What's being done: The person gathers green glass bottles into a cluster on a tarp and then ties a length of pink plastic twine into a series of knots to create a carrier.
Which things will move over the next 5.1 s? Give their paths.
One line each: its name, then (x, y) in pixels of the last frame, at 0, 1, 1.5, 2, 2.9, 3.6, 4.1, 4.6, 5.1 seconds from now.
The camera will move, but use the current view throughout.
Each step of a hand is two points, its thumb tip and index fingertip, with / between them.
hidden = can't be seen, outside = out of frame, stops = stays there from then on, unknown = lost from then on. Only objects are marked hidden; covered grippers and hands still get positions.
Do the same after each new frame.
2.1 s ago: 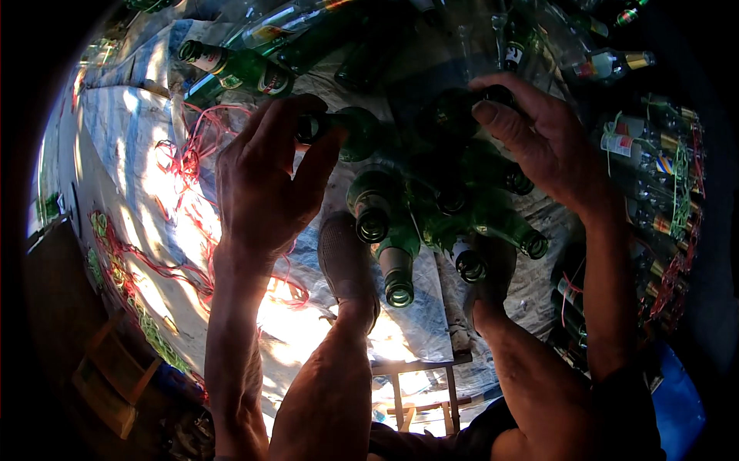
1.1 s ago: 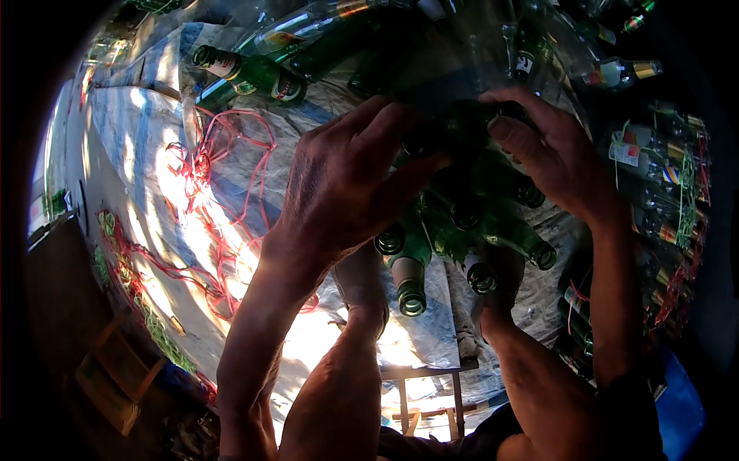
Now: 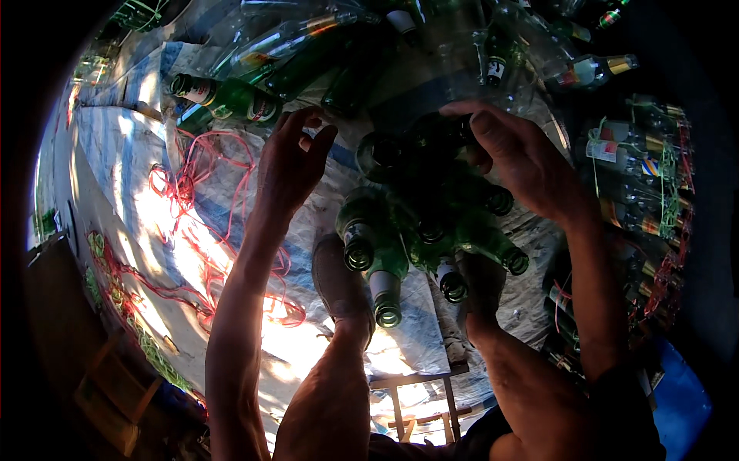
green glass bottle: (353, 81) (361, 80) (313, 153) (306, 163) (293, 162) (313, 169) (323, 172) (326, 173) (331, 176)
left hand: (332, 129)/(323, 114) (358, 124)/(336, 90) (310, 209)/(283, 174) (316, 177)/(288, 164) (324, 185)/(301, 149) (345, 191)/(325, 153) (342, 198)/(322, 148) (333, 198)/(324, 148) (334, 197)/(327, 149)
right hand: (471, 122)/(451, 124) (492, 117)/(454, 121) (491, 119)/(457, 116) (501, 120)/(468, 122) (512, 125)/(480, 134) (511, 131)/(480, 143) (507, 142)/(474, 153) (487, 162)/(469, 162) (480, 180)/(464, 163)

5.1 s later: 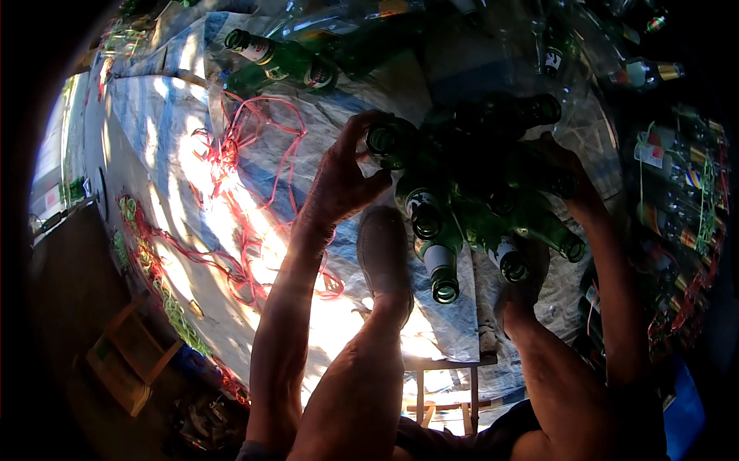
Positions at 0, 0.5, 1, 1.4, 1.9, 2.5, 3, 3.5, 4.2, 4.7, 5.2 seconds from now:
green glass bottle: (379, 47) (379, 47) (379, 47) (379, 47) (379, 47) (379, 47) (379, 47) (386, 35) (391, 49) (388, 73) (367, 84)
left hand: (389, 169)/(385, 119) (381, 170)/(380, 116) (378, 171)/(377, 117) (359, 172)/(356, 126) (306, 103)/(255, 95) (294, 75)/(239, 67) (347, 106)/(329, 98) (368, 78)/(360, 45) (375, 86)/(365, 67) (366, 118)/(355, 83) (340, 143)/(324, 106)
right hand: (534, 168)/(519, 150) (536, 159)/(516, 155) (539, 161)/(526, 147) (533, 167)/(522, 161) (542, 177)/(536, 173) (539, 190)/(533, 184) (539, 166)/(525, 168) (524, 190)/(518, 174) (526, 189)/(520, 175) (530, 188)/(522, 178) (526, 201)/(514, 181)

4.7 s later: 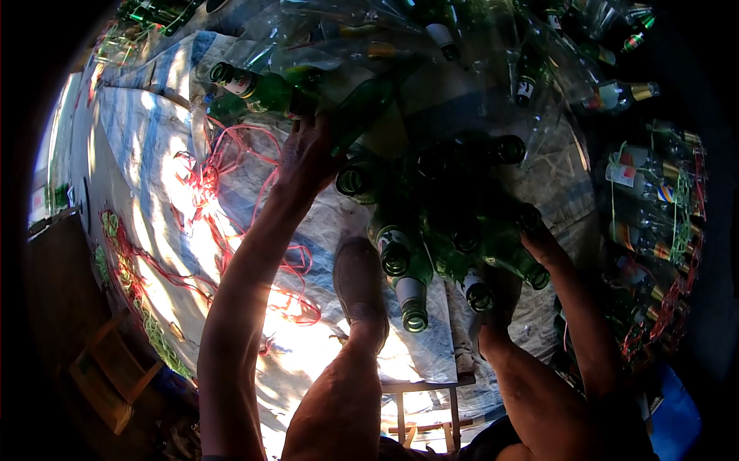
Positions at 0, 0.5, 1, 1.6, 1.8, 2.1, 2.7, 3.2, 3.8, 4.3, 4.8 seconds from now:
green glass bottle: (363, 109) (339, 121) (333, 133) (305, 212) (300, 255) (319, 307) (456, 375) (585, 286) (577, 220) (578, 203) (576, 202)
left hand: (341, 151)/(332, 117) (316, 174)/(302, 138) (320, 179)/(304, 162) (329, 263)/(301, 239) (341, 297)/(310, 263) (342, 335)/(319, 299) (395, 382)/(417, 333) (387, 342)/(386, 310) (394, 321)/(389, 298) (387, 309)/(388, 295) (298, 280)/(293, 273)
right hand: (499, 217)/(491, 206) (496, 228)/(485, 209) (496, 232)/(488, 209) (509, 214)/(497, 220) (540, 209)/(519, 219) (584, 254)/(565, 258) (474, 415)/(473, 375) (594, 281)/(603, 273) (607, 213)/(615, 206) (597, 215)/(613, 211) (593, 208)/(602, 204)

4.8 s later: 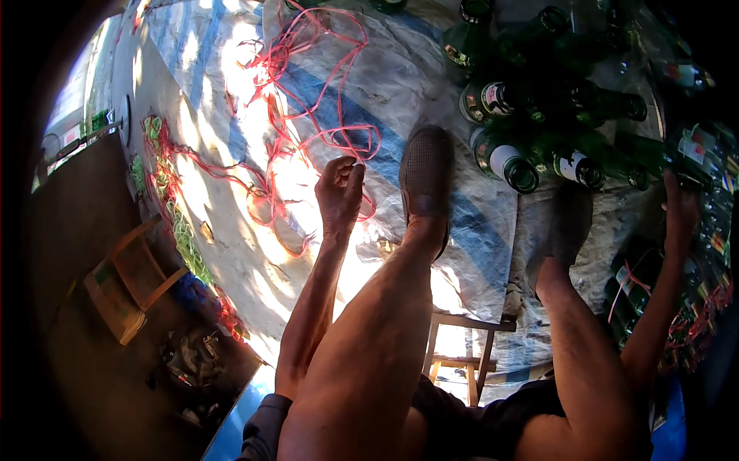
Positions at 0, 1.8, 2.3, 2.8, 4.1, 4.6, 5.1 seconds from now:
pink plastic twine: (294, 104) (313, 120) (295, 160) (196, 281) hidden outside outside
left hand: (360, 168)/(355, 161) (341, 142)/(339, 136) (300, 190)/(297, 186) (216, 302)/(220, 292) unknown
right hand: (668, 173)/(674, 176) (596, 215)/(597, 209) (584, 231)/(585, 224) (622, 288)/(621, 272) outside unknown

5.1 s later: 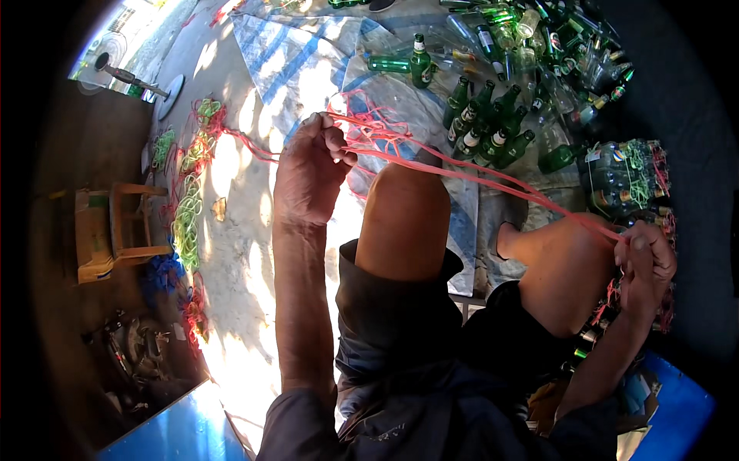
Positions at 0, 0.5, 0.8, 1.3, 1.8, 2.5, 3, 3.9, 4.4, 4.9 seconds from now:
pink plastic twine: (462, 171) (435, 218) (416, 227) (400, 172) (417, 168) (483, 125) (508, 140) (518, 149) (518, 156) (536, 157)
left hand: (313, 119)/(327, 126) (295, 136)/(311, 145) (303, 154)/(326, 165) (330, 200)/(347, 220) (416, 255)/(439, 257) (365, 162)/(367, 150) (412, 169)/(401, 141) (394, 148)/(399, 154) (323, 144)/(329, 147) (251, 156)/(255, 156)
right hand: (637, 237)/(627, 239) (614, 292)/(600, 292) (575, 298)/(571, 290) (458, 208)/(454, 172) (440, 158)/(434, 150) (552, 99)/(523, 97) (614, 98)/(589, 85) (671, 132)/(663, 106) (708, 149)/(706, 139) (732, 185)/(731, 177)

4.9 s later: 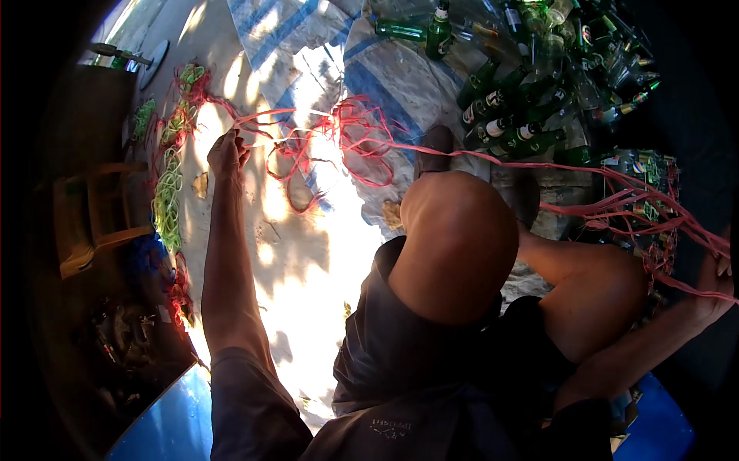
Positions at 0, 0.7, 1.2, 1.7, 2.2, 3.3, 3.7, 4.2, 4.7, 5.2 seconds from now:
pink plastic twine: (600, 190) (650, 211) (662, 215) (655, 224) (647, 224) (591, 320) (590, 328) (580, 325) (578, 330) (577, 333)
left hand: (233, 128)/(238, 128) (502, 125)/(511, 93) (588, 207)/(599, 192) (591, 227)/(599, 200) (584, 210)/(587, 205) (606, 281)/(608, 255) (602, 271)/(608, 250) (603, 287)/(606, 281) (594, 290)/(605, 284) (592, 295)/(595, 275)

